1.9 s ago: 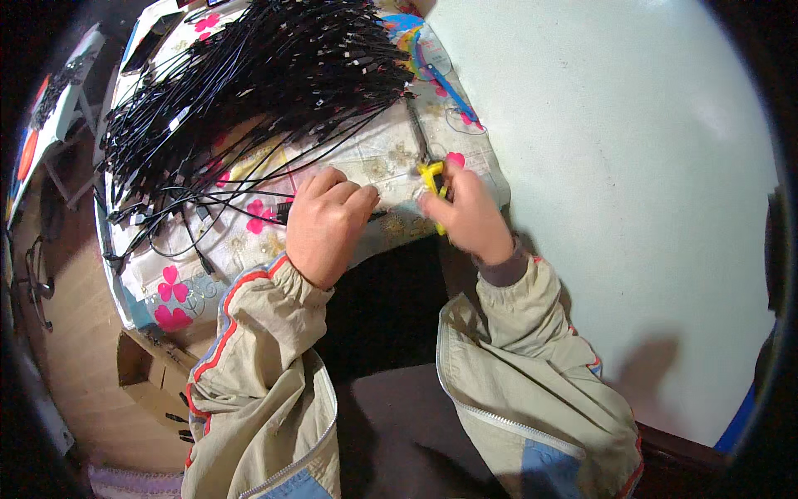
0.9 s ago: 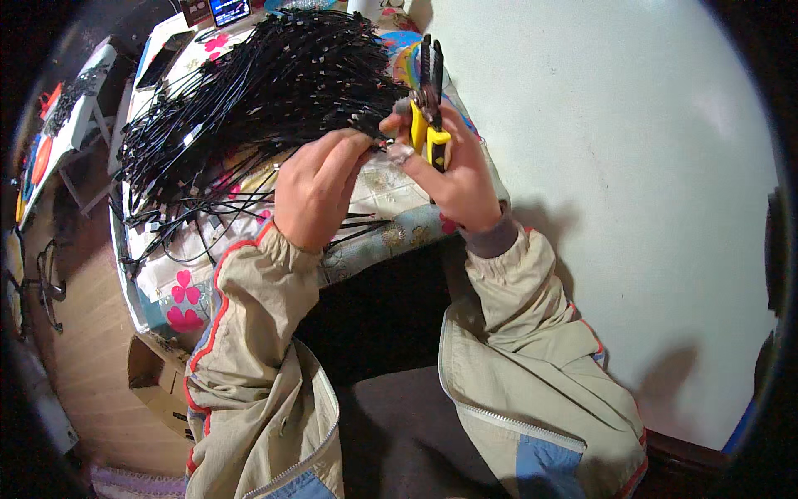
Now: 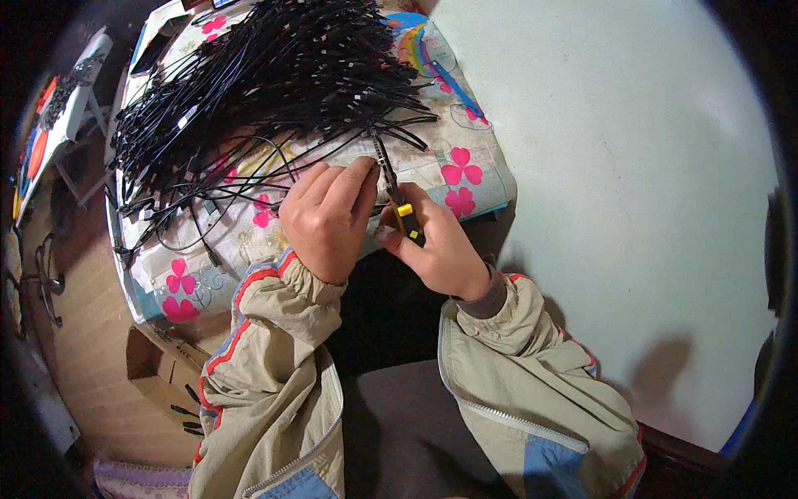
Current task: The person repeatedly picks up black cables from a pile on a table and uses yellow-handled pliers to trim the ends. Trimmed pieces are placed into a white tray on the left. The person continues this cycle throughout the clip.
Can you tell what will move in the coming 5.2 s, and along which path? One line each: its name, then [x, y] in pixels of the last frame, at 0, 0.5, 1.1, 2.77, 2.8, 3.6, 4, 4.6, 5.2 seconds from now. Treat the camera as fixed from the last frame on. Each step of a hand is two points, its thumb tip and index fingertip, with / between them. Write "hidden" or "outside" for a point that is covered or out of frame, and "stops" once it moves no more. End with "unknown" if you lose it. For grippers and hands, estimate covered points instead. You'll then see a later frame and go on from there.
yellow-handled pliers: [398, 200] [396, 197] [397, 196] [417, 165] [424, 165] [391, 201] [392, 197] [395, 206] [441, 107]
black cable: hidden hidden hidden [250, 189] [251, 189] [259, 188] [261, 189] [260, 189] [270, 190]
left hand: [371, 174]/[367, 163] [373, 174]/[368, 165] [373, 174]/[366, 164] [356, 187]/[367, 155] [350, 185]/[360, 160] [357, 194]/[358, 182] [363, 192]/[360, 178] [365, 190]/[361, 178] [367, 201]/[375, 175]
right hand: [384, 232]/[386, 198] [381, 239]/[383, 201] [388, 233]/[388, 209] [400, 198]/[399, 140] [404, 195]/[404, 142] [389, 242]/[380, 205] [387, 237]/[378, 206] [388, 242]/[383, 215] [437, 123]/[448, 94]

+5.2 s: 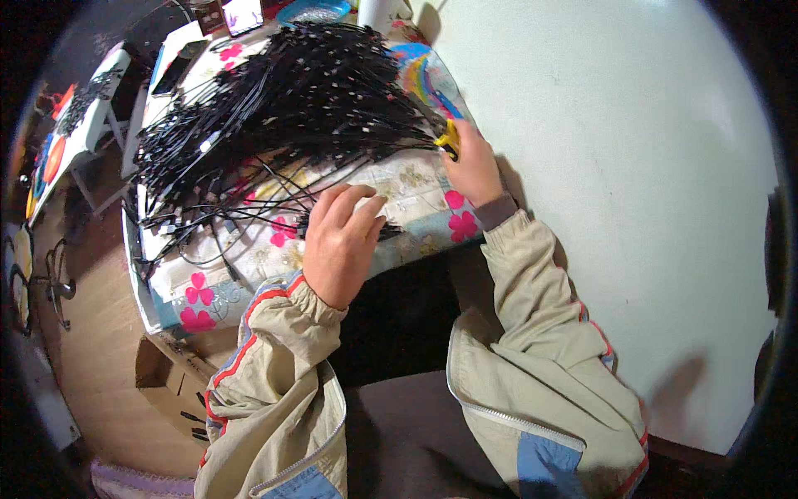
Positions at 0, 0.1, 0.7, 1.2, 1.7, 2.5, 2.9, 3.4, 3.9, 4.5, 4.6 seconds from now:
yellow-handled pliers: [444, 135] [455, 135] [453, 186] [401, 232] [398, 235] [400, 234] [399, 231] [401, 233] [443, 168] [476, 129] [477, 134]
black cable: [337, 172] [340, 169] [279, 205] [274, 209] [274, 213] [277, 216] [278, 218] [279, 218] [288, 216] hidden hidden
left hand: [376, 224]/[382, 200] [376, 214]/[390, 186] [376, 210]/[380, 189] [364, 209]/[359, 197] [368, 210]/[364, 199] [370, 218]/[370, 206] [370, 217]/[366, 206] [373, 226]/[372, 212] [378, 232]/[376, 224] [388, 229]/[390, 189] [395, 208]/[401, 168]
right hand: [441, 151]/[450, 122] [446, 159]/[457, 123] [418, 219]/[423, 176] [392, 270]/[382, 245] [389, 271]/[388, 238] [390, 274]/[387, 242] [394, 265]/[387, 235] [394, 269]/[390, 239] [433, 192]/[442, 171] [451, 149]/[460, 133] [449, 154]/[456, 138]

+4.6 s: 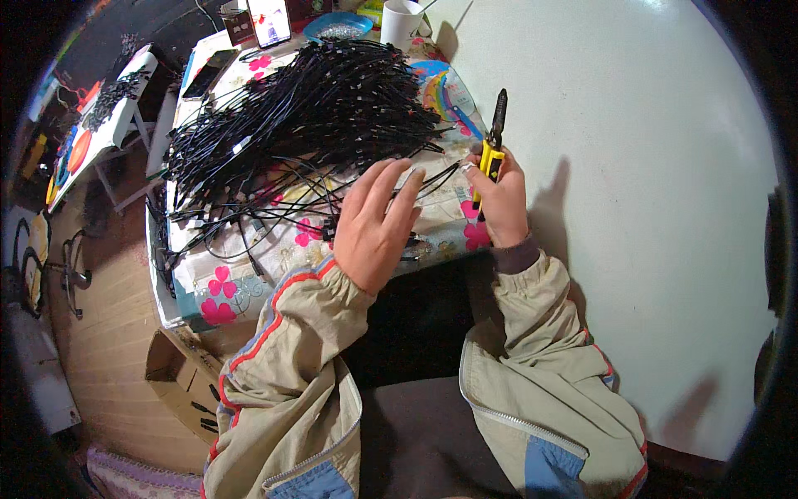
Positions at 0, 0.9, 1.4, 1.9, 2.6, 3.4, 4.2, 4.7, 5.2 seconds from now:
yellow-handled pliers: [491, 147] [423, 226] [418, 232] [418, 230] [413, 231] [429, 225] [415, 205] [436, 212] [425, 223]
black cable: [368, 210] [302, 212] [303, 213] [304, 216] [303, 215] [307, 218] hidden hidden hidden
left hand: [413, 214]/[420, 176] [382, 206]/[382, 194] [387, 210]/[385, 197] [389, 214]/[388, 198] [386, 211]/[386, 196] [395, 225]/[397, 209] [401, 195]/[414, 153] [394, 198]/[395, 183] [397, 211]/[398, 199]
right hand: [465, 165]/[471, 151] [411, 258]/[401, 232] [405, 261]/[402, 231] [407, 259]/[401, 232] [400, 265]/[394, 237] [418, 245]/[413, 226] [432, 205]/[423, 167] [426, 238]/[415, 217] [420, 254]/[412, 230]

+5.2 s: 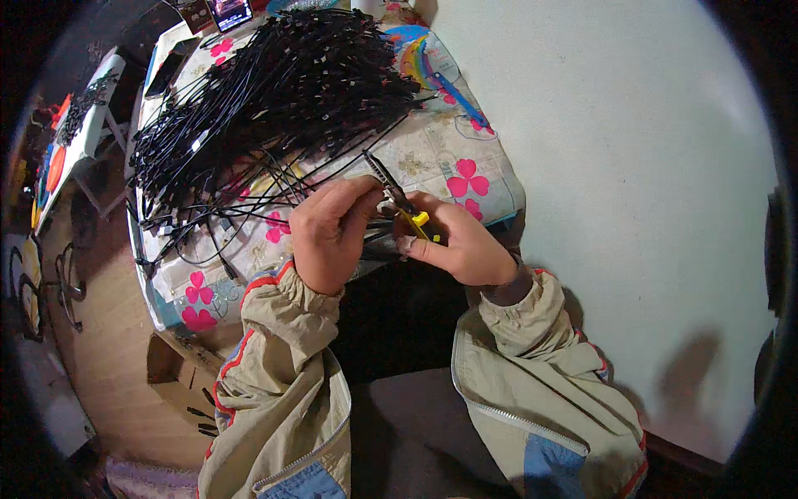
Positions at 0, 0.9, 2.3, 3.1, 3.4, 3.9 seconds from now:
yellow-handled pliers: [405, 208] [431, 154] [318, 215] [350, 220] [343, 228] [372, 188]
right hand: [401, 245]/[391, 217] [409, 195]/[404, 164] [340, 221]/[328, 185] [365, 236]/[347, 191] [355, 240]/[344, 194] [365, 211]/[374, 157]

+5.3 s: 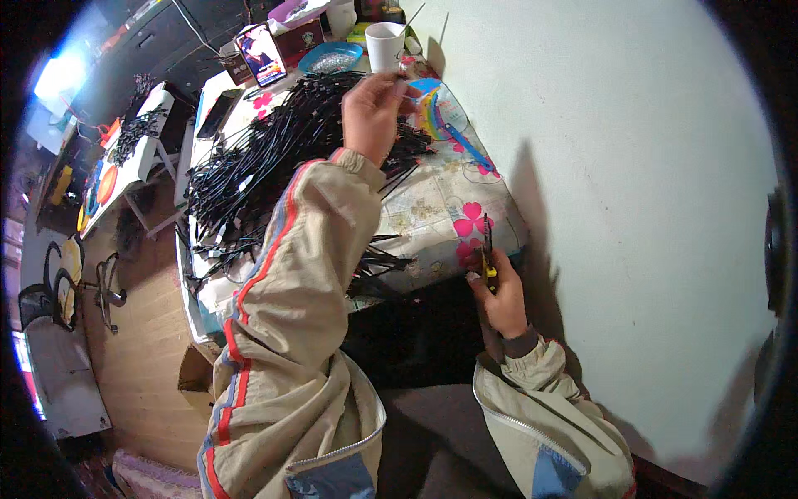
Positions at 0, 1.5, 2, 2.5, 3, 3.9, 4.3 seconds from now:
yellow-handled pliers: [489, 262] [437, 249] [439, 252] [440, 153] [443, 192] [440, 231] [438, 229]
black cable: [337, 143] [333, 235] [336, 238] [347, 245] hidden hidden hidden
black cable: hidden [359, 215] [359, 215] [362, 215] [335, 222] [333, 235] [333, 239]
left hand: [403, 87]/[409, 80] [412, 238]/[409, 227] [414, 243]/[414, 231] [431, 261]/[427, 244] [412, 209]/[411, 191] [411, 222]/[415, 211] [413, 222]/[414, 212]
right hand: [470, 276]/[477, 254] [426, 276]/[425, 259] [431, 277]/[429, 259] [433, 169]/[451, 159] [432, 200]/[435, 169] [435, 258]/[428, 237] [432, 254]/[430, 232]

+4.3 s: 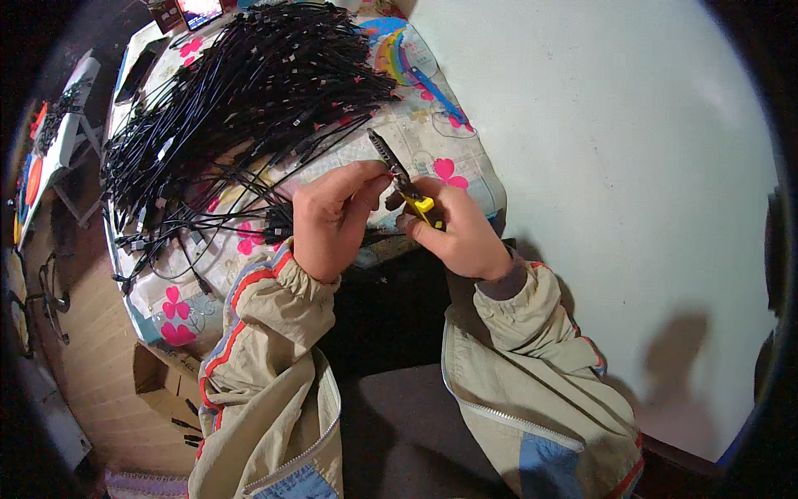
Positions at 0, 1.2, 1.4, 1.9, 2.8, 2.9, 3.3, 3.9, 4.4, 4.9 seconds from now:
yellow-handled pliers: [409, 192] [427, 170] [450, 168] [434, 153] [383, 185] [383, 185] [385, 181] [395, 182] [421, 102] [360, 96]
black cable: [279, 215] [328, 191] [328, 191] [328, 191] hidden hidden hidden hidden hidden hidden
black cable: hidden [253, 150] [250, 151] [251, 151] [250, 180] [251, 182] [253, 183] [259, 187] [277, 196] hidden
black cable: hidden hidden hidden hidden hidden hidden hidden hidden [295, 163] [272, 159]
left hand: [381, 186]/[382, 173] [301, 135]/[302, 124] [301, 135]/[298, 122] [300, 120]/[293, 109] [348, 155]/[348, 142] [350, 156]/[349, 143] [355, 159]/[352, 147] [358, 167]/[359, 156] [385, 203]/[386, 187] [342, 152]/[343, 140]
right hand: [404, 223]/[398, 195] [416, 194]/[421, 178] [437, 196]/[436, 182] [426, 180]/[427, 163] [367, 217]/[364, 189] [369, 216]/[368, 187] [371, 210]/[371, 188] [386, 212]/[386, 181] [416, 124]/[423, 105] [363, 117]/[365, 85]

